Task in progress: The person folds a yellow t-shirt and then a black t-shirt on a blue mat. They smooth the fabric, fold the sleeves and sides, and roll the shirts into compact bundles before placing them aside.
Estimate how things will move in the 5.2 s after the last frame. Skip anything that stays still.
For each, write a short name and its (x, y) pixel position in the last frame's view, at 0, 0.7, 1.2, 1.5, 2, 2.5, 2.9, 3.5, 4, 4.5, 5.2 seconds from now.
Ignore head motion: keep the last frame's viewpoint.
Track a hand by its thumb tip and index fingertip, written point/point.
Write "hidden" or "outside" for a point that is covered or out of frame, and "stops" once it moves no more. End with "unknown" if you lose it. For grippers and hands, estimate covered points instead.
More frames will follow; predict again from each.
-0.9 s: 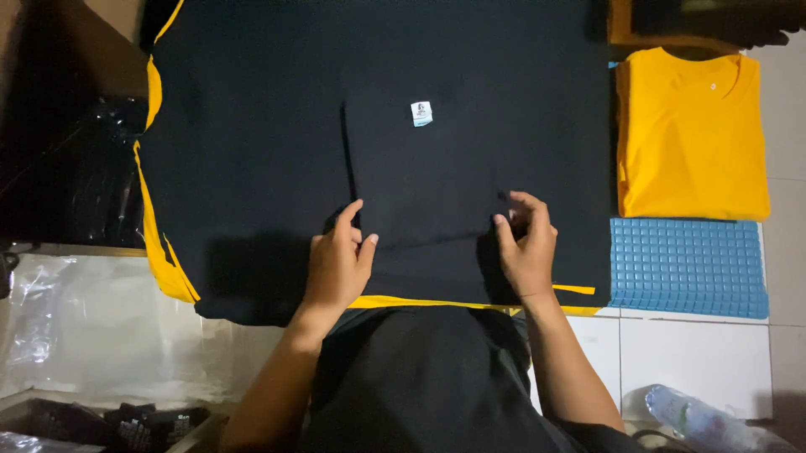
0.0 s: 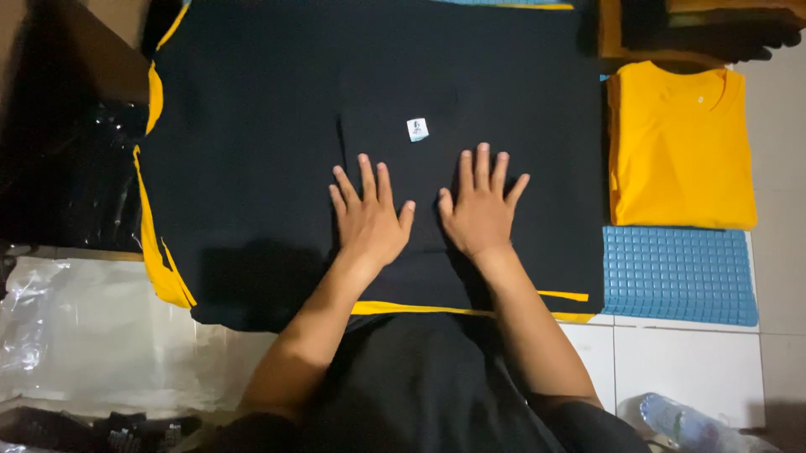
folded black t-shirt with white tag: (422, 174) (415, 183) (571, 182) (709, 139) (681, 141) (687, 146) stops
plain black t-shirt: (317, 145) (317, 145) (317, 145) (317, 145) (317, 145) (317, 145) (317, 145) (370, 154) (382, 161) (377, 100) (380, 101)
left hand: (412, 206)/(380, 168) (368, 190)/(340, 157) (543, 185)/(521, 138) (659, 135)/(647, 90) (618, 185)/(643, 154) (457, 294)/(461, 237) (375, 280)/(374, 277) (318, 239)/(322, 232) (172, 281)/(186, 255) (150, 54)/(122, 34) (151, 150)/(150, 160)
right hand: (443, 193)/(465, 154) (466, 192)/(487, 179) (654, 189)/(676, 179) (793, 157)/outside (646, 155)/(699, 131) (593, 223)/(591, 216) (467, 278)/(465, 268) (573, 241)/(554, 238) (622, 243)/(623, 224) (598, 97)/(618, 78) (592, 170)/(631, 141)

